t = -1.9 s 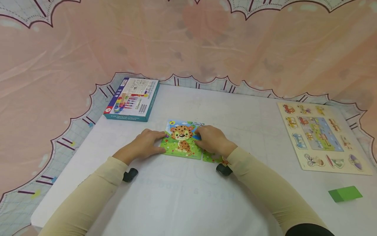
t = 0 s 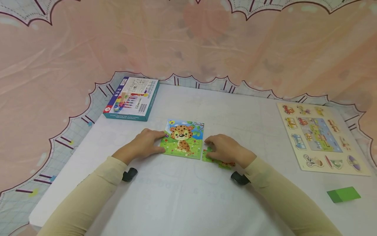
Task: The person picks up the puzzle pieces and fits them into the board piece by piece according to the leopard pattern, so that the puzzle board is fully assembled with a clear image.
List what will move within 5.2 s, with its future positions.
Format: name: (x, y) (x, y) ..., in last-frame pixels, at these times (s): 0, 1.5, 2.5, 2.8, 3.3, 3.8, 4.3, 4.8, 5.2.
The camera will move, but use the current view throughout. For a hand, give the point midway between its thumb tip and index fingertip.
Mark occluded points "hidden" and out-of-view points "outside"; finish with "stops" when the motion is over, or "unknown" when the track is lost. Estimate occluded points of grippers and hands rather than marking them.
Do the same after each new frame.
green grass jigsaw piece: (208, 155) (207, 152) (207, 151) (207, 151) (207, 151) (207, 149) (205, 146) (194, 146) (185, 147)
right hand: (202, 148) (203, 150) (202, 149) (201, 149) (201, 148) (202, 146) (201, 144) (189, 145) (181, 146)

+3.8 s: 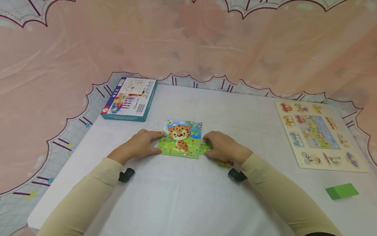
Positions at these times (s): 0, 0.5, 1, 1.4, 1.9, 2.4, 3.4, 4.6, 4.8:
green grass jigsaw piece: (205, 148) (203, 145) (192, 146) (184, 147) (176, 146) (171, 146) (168, 147) stops
right hand: (201, 146) (199, 143) (187, 145) (180, 146) (173, 144) (170, 144) (166, 143) (163, 142) (163, 142)

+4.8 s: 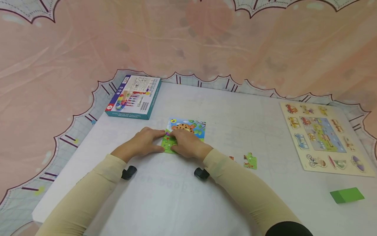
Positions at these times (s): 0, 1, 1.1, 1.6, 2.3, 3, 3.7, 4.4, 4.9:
leopard body jigsaw piece: (232, 158) (232, 158) (232, 158) (232, 158) (226, 160) (225, 158) (224, 151) (221, 149) (214, 145)
right hand: (167, 140) (185, 141) (189, 141) (204, 146) (218, 155) (222, 154) (220, 150) (218, 148) (210, 146)

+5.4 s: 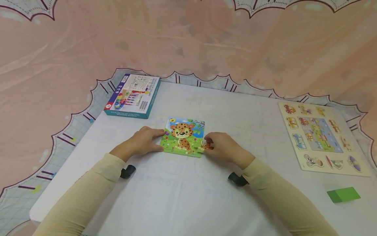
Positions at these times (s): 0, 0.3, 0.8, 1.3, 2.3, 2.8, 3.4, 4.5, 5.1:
leopard body jigsaw piece: (206, 147) (203, 146) (196, 146) (191, 145) (185, 143) (182, 143) stops
right hand: (201, 146) (197, 146) (190, 146) (186, 145) (181, 144) (179, 145) (177, 146) (179, 145) (184, 143)

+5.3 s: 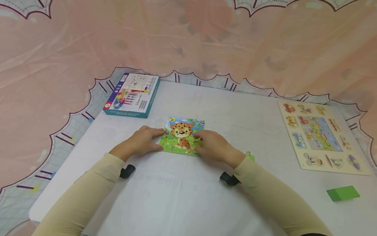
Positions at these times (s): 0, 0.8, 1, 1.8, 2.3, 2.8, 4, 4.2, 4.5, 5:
right hand: (190, 143) (222, 148) (226, 149) (239, 155) (243, 156) stops

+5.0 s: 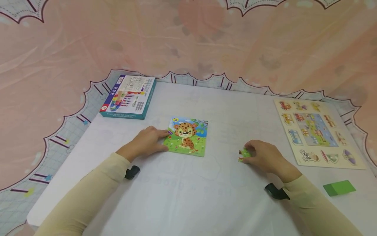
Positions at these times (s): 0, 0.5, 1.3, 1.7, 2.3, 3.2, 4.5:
leopard puzzle board: (186, 136) (191, 134) (194, 132) (193, 132) (195, 132) (195, 132) hidden
green corner jigsaw piece with tail: (244, 155) (244, 153) (241, 150) (237, 149) (225, 146) (210, 142) hidden
left hand: (165, 142) (170, 140) (173, 138) stops
right hand: (240, 154) (239, 153) (237, 150) (232, 149) (221, 146) (204, 142) unknown

